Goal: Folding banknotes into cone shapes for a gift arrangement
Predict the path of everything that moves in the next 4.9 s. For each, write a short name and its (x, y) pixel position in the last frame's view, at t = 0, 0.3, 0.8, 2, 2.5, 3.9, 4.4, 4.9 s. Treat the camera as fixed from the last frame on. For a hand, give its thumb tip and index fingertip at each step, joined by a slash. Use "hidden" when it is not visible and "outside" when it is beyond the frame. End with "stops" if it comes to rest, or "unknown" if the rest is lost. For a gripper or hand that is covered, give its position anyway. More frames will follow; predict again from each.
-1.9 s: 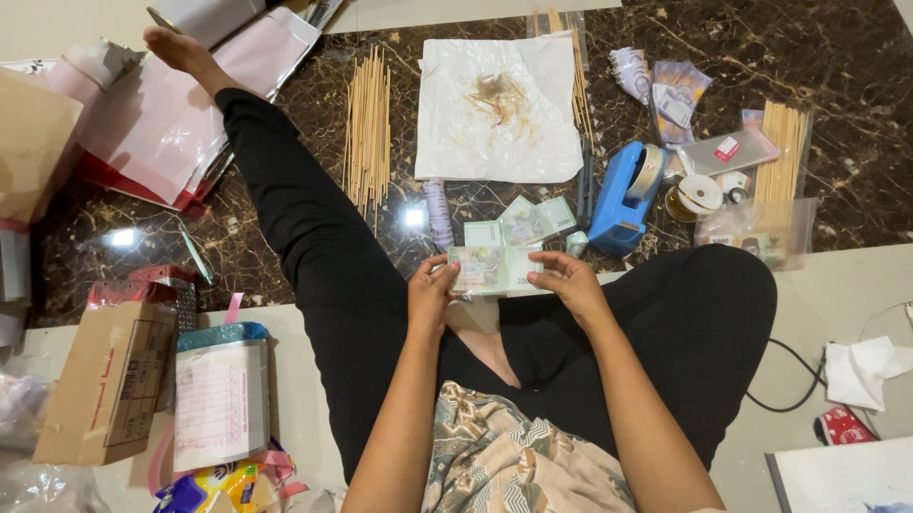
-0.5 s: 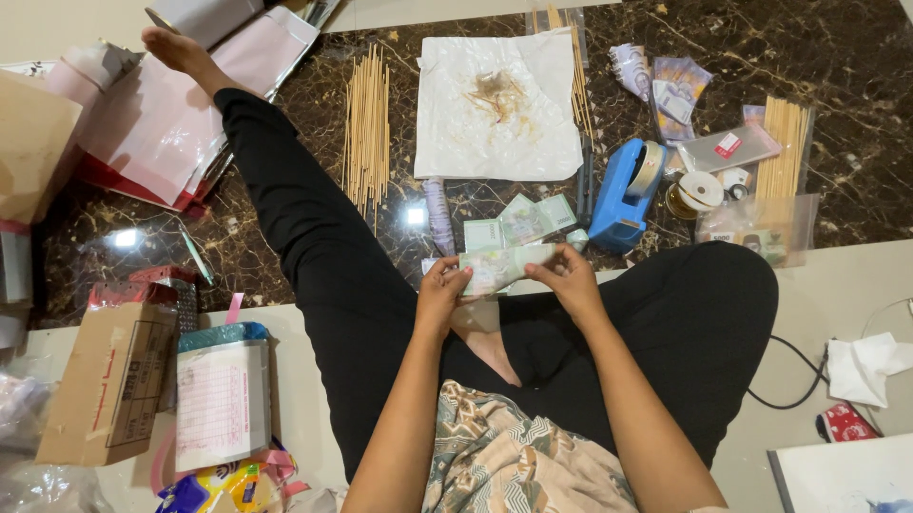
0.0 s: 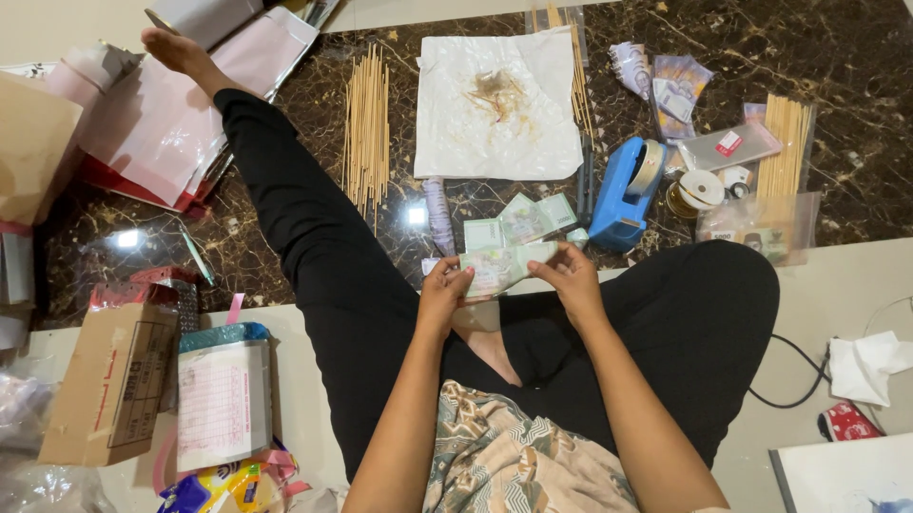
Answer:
left hand: (468, 270)/(464, 261) (474, 273)/(471, 265) (482, 277)/(479, 268) (470, 270)/(469, 265) (477, 281)/(468, 276) (489, 285)/(484, 257) (485, 270)/(475, 247) (491, 271)/(468, 239)
right hand: (528, 267)/(543, 248) (541, 259)/(554, 247) (551, 250)/(568, 248) (542, 253)/(548, 254) (537, 259)/(548, 240) (509, 289)/(512, 260) (509, 282)/(515, 257) (530, 260)/(536, 251)

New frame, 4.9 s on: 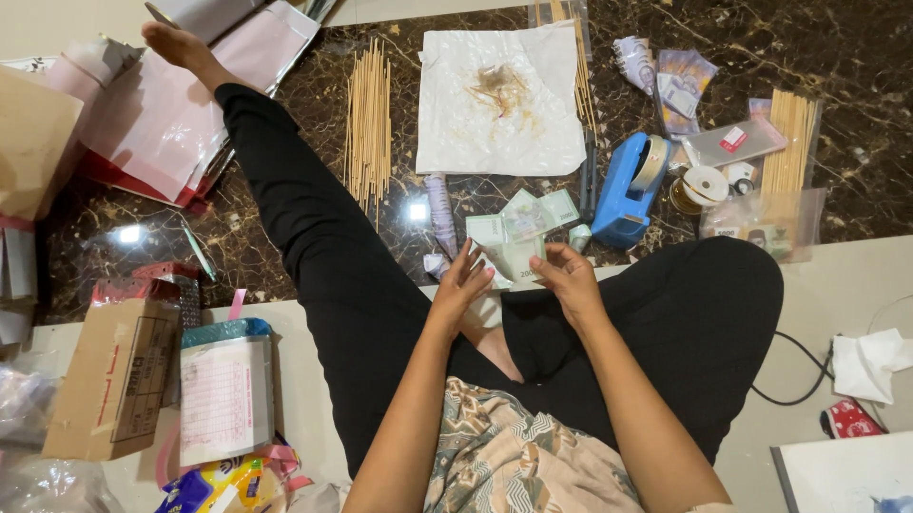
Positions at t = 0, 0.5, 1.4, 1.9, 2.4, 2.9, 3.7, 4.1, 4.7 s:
green banknote in clear sleeve: (509, 262) (502, 261) (492, 251) (488, 255) (496, 266) (504, 269) stops
left hand: (492, 270)/(469, 238) (465, 273)/(459, 262) (449, 262)/(448, 257) (454, 261)/(452, 257) (477, 268)/(472, 270) (489, 278)/(483, 275) (485, 273)/(478, 270) (490, 282)/(482, 269) (484, 276)/(478, 267)

